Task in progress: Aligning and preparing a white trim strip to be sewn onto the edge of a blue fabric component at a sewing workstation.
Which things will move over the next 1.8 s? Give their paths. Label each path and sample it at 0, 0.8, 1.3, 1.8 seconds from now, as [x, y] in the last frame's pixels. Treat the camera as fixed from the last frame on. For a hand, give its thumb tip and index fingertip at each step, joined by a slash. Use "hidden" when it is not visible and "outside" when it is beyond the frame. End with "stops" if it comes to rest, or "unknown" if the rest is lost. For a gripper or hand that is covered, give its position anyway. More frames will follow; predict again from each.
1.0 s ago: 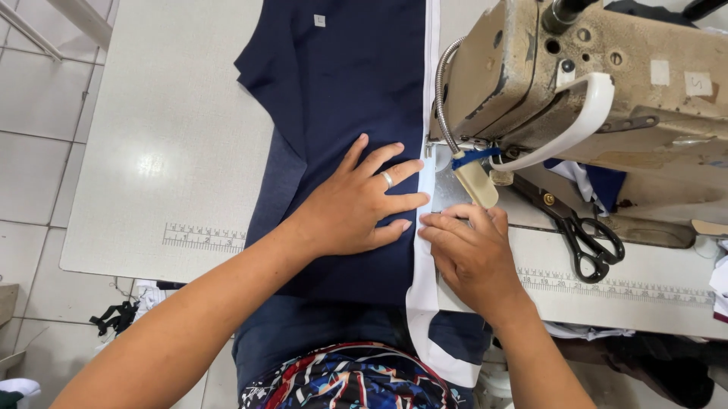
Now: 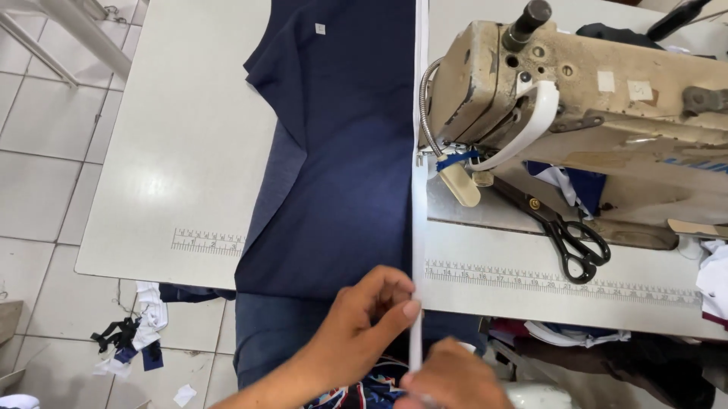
navy blue fabric piece: [344, 141] [341, 137] [344, 128] [348, 108]
white trim strip: [419, 224] [416, 218] [416, 206] [418, 182]
left hand: [415, 305]/[414, 295] [397, 272]/[403, 238] [400, 284]/[410, 265] [400, 256]/[411, 233]
right hand: [403, 393]/[408, 373] [421, 296]/[418, 294] [418, 291]/[412, 288] [423, 255]/[416, 257]

